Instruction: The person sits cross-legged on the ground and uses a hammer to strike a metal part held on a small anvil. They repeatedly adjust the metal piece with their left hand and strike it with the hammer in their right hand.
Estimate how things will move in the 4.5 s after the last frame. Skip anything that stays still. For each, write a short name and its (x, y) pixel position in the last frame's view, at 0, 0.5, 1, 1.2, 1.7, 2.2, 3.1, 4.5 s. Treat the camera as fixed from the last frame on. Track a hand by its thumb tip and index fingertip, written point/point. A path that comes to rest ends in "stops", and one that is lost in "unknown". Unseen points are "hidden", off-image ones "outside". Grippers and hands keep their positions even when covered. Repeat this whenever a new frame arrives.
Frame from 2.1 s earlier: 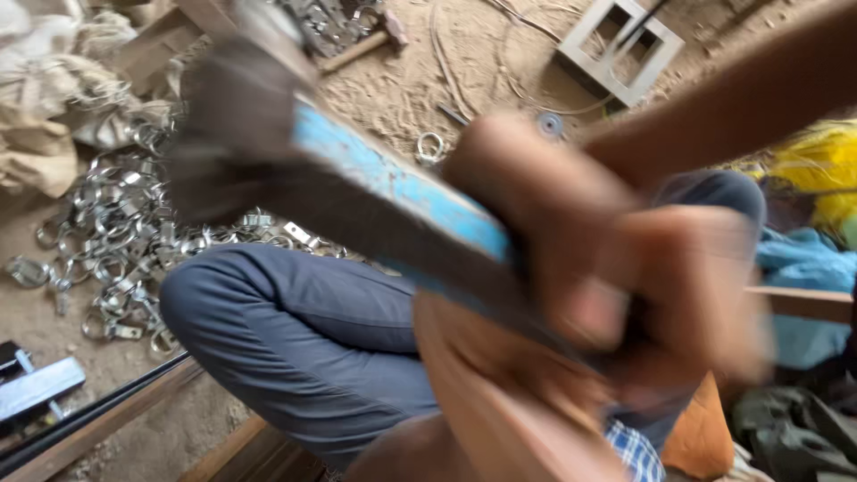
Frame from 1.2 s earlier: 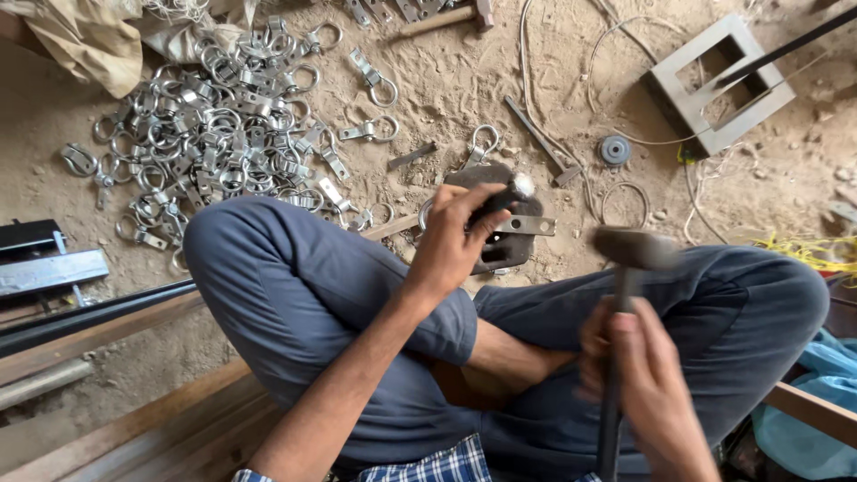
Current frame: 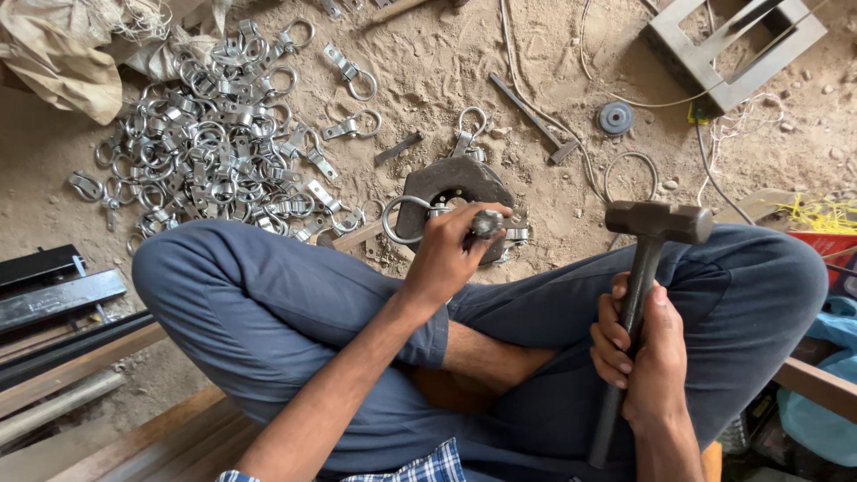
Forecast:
steel-handled sledge hammer: (647, 257) (570, 301) outside (542, 290) (634, 340) (640, 330) outside (655, 324)
steel punch with blue paint: (482, 226) (510, 233) (528, 225) (528, 223) (470, 213) (474, 219) (508, 224) (473, 229)
right hand: (657, 285)/(614, 294) (563, 327)/(554, 334) (663, 449)/(618, 424) (543, 325)/(548, 331) (662, 360)/(609, 361) (666, 348)/(608, 352) (555, 340)/(554, 340) (677, 351)/(620, 356)

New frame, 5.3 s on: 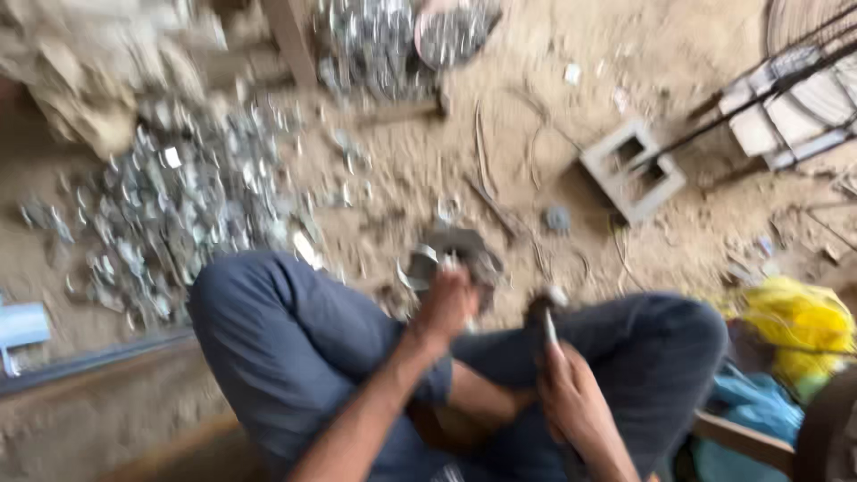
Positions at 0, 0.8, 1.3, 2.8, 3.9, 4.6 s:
steel-handled sledge hammer: (549, 321) (585, 309) (645, 357) (688, 319) (629, 357) (627, 347)
steel punch with blue paint: hidden (482, 266) (460, 256) (492, 277) (404, 242) (430, 249)
left hand: (483, 276)/(491, 257) (490, 278)/(490, 265) (483, 266)/(481, 258) (495, 285)/(498, 266) (414, 250)/(404, 251) (448, 258)/(450, 250)
right hand: (557, 351)/(544, 360) (589, 343)/(564, 347) (646, 387)/(615, 382) (609, 360)/(592, 356) (642, 384)/(606, 393) (643, 371)/(607, 388)

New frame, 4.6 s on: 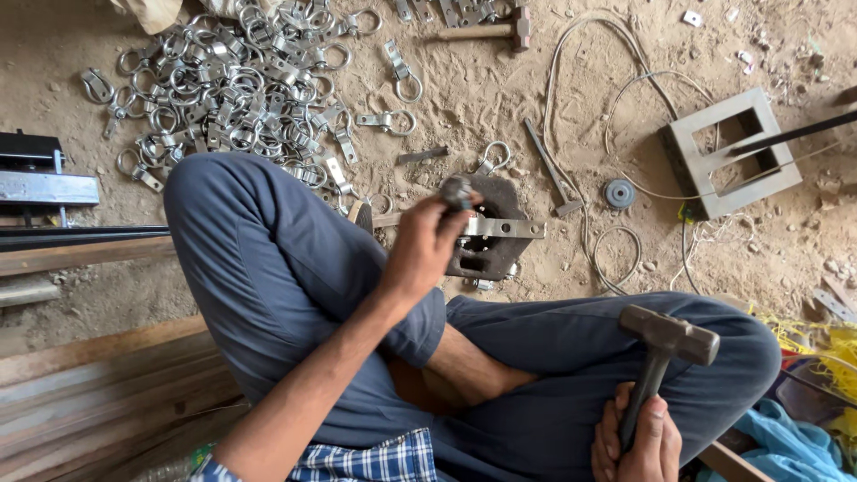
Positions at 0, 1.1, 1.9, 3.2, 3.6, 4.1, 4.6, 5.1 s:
steel-handled sledge hammer: (656, 364) (630, 355) (653, 297) (645, 349) (647, 340) (636, 334) (625, 329) (632, 328)
steel punch with blue paint: (454, 199) (520, 223) (532, 232) (467, 166) (470, 178) (454, 176) (455, 159) (490, 225)
left hand: (470, 213)/(477, 206) (529, 229)/(532, 211) (529, 237)/(536, 215) (471, 193)/(472, 190) (461, 194)/(457, 145) (422, 170)/(459, 159) (453, 179)/(470, 184) (512, 240)/(517, 218)
right hand: (667, 397)/(617, 401) (624, 381)/(597, 380) (631, 336)/(616, 345) (649, 390)/(616, 389) (642, 375)/(612, 373) (632, 365)/(603, 365) (619, 356)/(588, 355) (624, 357)/(591, 356)

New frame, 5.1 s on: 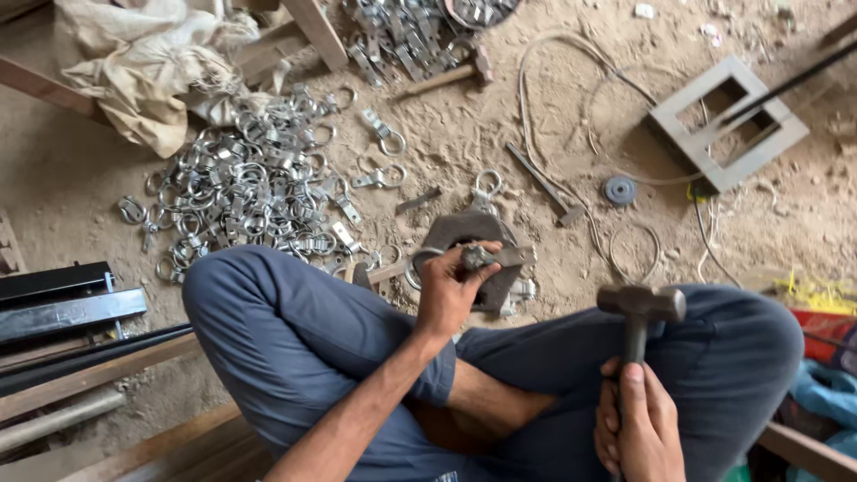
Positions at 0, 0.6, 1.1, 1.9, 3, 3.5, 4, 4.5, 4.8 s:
steel-handled sledge hammer: (636, 333) (629, 330) (665, 336) (687, 377) (686, 368) (597, 331) (542, 329) (701, 374) (697, 372)
steel punch with blue paint: (473, 258) (498, 264) (507, 261) (476, 257) (489, 264) (507, 265) (505, 282) (465, 249) (476, 251)
left hand: (497, 268)/(496, 247) (509, 270)/(514, 246) (516, 268)/(516, 241) (495, 262)/(498, 240) (511, 270)/(509, 249) (514, 275)/(514, 246) (511, 276)/(516, 252) (490, 256)/(489, 239) (500, 259)/(498, 243)
right hand: (633, 365)/(602, 369) (641, 362)/(601, 370) (655, 369)/(634, 367) (693, 416)/(649, 413) (701, 404)/(652, 412) (617, 385)/(603, 369) (597, 363)/(593, 349) (691, 396)/(672, 391) (687, 393)/(668, 390)

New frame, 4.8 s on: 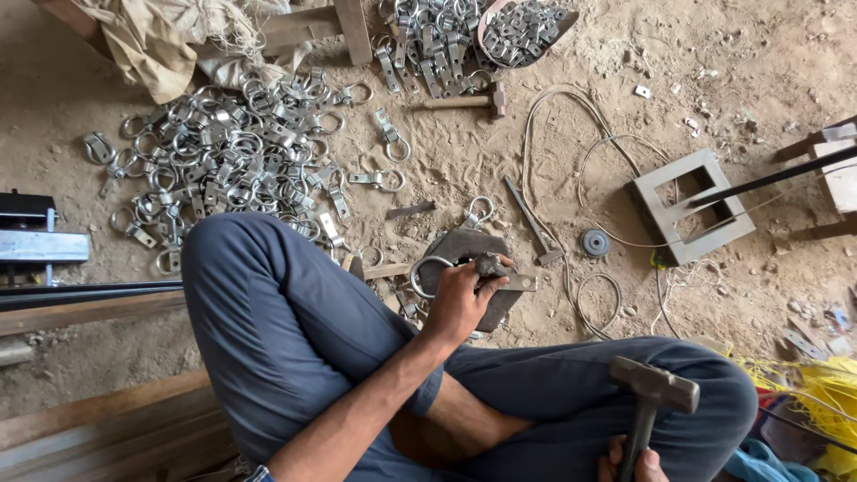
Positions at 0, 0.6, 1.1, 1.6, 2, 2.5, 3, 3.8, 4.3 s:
steel-handled sledge hammer: (645, 414) (634, 411) (584, 360) (574, 308) outside (607, 371) (615, 386) (585, 308) (633, 338)
steel punch with blue paint: (486, 268) (508, 272) (531, 284) (535, 278) (534, 275) (518, 268) (520, 263) (543, 277) (538, 384)
left hand: (508, 280)/(509, 264) (522, 281)/(522, 263) (530, 288)/(536, 264) (536, 288)/(540, 267) (526, 285)/(528, 265) (523, 279)/(516, 274) (527, 280)/(518, 271) (511, 294)/(528, 271) (499, 405)/(520, 388)
right hand: (635, 431)/(617, 427) (629, 435)/(610, 432) (576, 398)/(595, 376) (572, 349)/(597, 317) (575, 363)/(602, 328) (608, 419)/(622, 384) (608, 435)/(630, 398) (578, 359)/(611, 315) (620, 375)/(647, 342)

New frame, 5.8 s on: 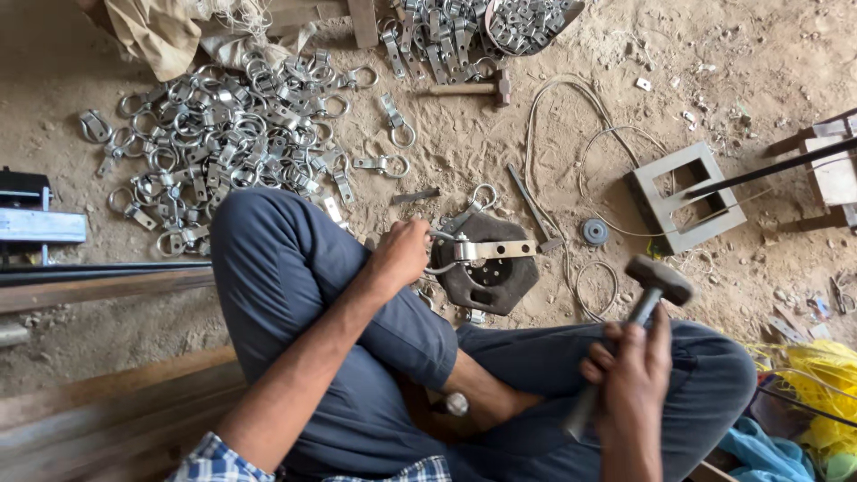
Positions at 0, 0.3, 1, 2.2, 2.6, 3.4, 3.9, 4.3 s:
steel-handled sledge hammer: (645, 307) (593, 308) (546, 312) (634, 343) (631, 343) (639, 344) (642, 341) (648, 364)
steel punch with blue paint: (447, 404) (447, 404) (447, 404) (432, 399) (430, 406) (488, 255) (499, 265) (515, 266)
left hand: (423, 240)/(424, 237) (424, 241)/(423, 239) (428, 247)/(434, 232) (422, 406)/(418, 405) (439, 408)/(425, 401) (509, 269)/(511, 251) (520, 277)/(522, 256) (521, 276)/(527, 256)
right hand: (627, 333)/(638, 306) (590, 328)/(594, 298) (557, 325)/(549, 297) (620, 407)/(658, 356) (615, 403)/(655, 352) (622, 410)/(642, 361) (633, 405)/(665, 361) (624, 412)/(627, 365)

